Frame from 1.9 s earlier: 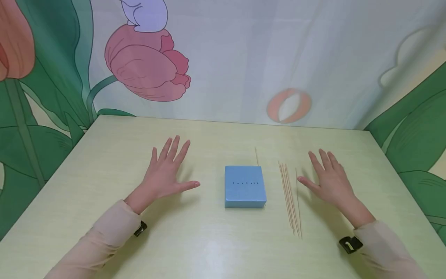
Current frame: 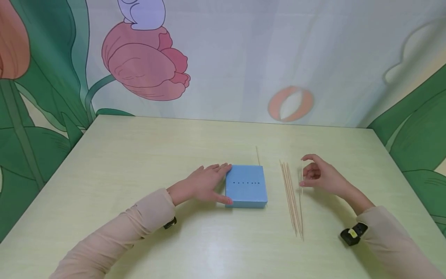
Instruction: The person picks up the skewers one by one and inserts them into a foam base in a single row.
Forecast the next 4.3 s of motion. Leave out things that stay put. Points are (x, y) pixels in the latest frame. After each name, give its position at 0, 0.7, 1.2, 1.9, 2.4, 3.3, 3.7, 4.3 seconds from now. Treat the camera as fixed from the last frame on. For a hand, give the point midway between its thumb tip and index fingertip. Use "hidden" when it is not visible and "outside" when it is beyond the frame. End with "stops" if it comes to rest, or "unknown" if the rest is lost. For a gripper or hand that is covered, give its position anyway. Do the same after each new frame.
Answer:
wooden skewer: (302, 201) (298, 178) (286, 162) (263, 153) (249, 156) (238, 160) stops
right hand: (294, 169) (295, 151) (288, 140) (265, 135) (248, 140) (236, 150) (234, 153) (248, 165)

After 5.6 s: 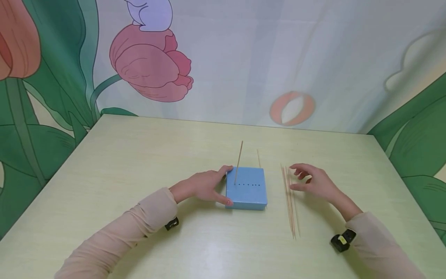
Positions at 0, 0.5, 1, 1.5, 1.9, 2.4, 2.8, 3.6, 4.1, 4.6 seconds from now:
wooden skewer: (295, 201) (295, 201) (296, 202) (296, 200) (299, 198) (304, 187) (303, 175) (282, 164) (267, 158) (254, 155)
right hand: (284, 174) (285, 174) (284, 175) (288, 173) (295, 167) (298, 156) (298, 151) (278, 153) (262, 151) (251, 148)

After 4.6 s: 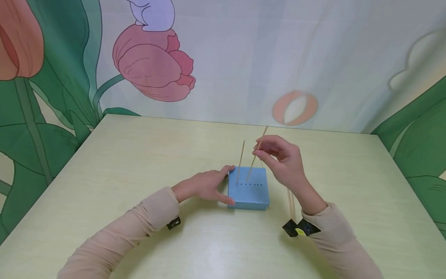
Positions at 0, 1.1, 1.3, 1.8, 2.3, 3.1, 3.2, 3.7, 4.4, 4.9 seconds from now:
wooden skewer: (256, 154) (247, 162) stops
wooden skewer: (293, 201) (293, 201) (293, 201) (293, 201) (293, 201) (293, 201) (293, 201) (293, 202) (297, 199) (300, 188)
right hand: (253, 147) (243, 160) (243, 159) (258, 162) (271, 169) (285, 175) (285, 176) (285, 179) (292, 170) (297, 157)

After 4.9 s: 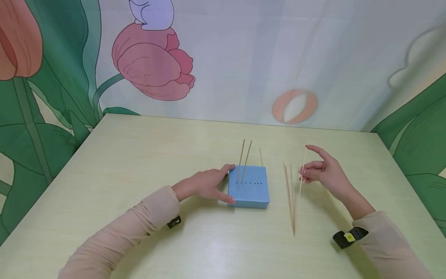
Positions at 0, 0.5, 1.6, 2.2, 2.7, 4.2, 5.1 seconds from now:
wooden skewer: (300, 186) (300, 175) (281, 152) (265, 149) (257, 156) (252, 162) (252, 162)
right hand: (297, 156) (296, 150) (279, 140) (262, 146) (253, 151) (274, 162) (283, 171)

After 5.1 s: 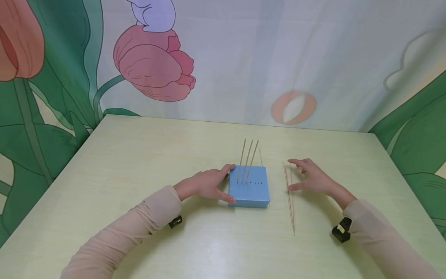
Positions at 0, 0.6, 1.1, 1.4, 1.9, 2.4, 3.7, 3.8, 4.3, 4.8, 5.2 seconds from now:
wooden skewer: (293, 199) (292, 198) (293, 197) (294, 196) (303, 187) (304, 173) (279, 149) (276, 149) (264, 153) (260, 158) (258, 162)
right hand: (283, 171) (284, 174) (283, 173) (286, 169) (298, 155) (297, 150) (273, 144) (271, 145) (260, 149) (256, 153) (253, 160)

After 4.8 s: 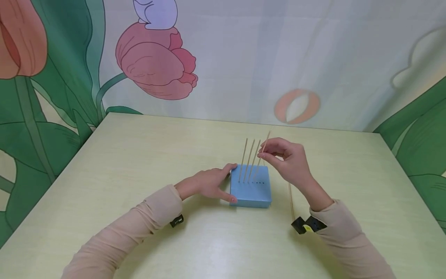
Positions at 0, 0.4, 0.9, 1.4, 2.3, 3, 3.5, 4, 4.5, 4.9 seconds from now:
wooden skewer: (291, 199) (291, 199) (291, 199) (291, 199) (293, 198) (294, 194) (299, 184) (297, 163) (284, 150) (271, 154)
right hand: (257, 152) (255, 159) (268, 161) (279, 167) (282, 174) (288, 167) (296, 149) (298, 137) (280, 138) (269, 141)

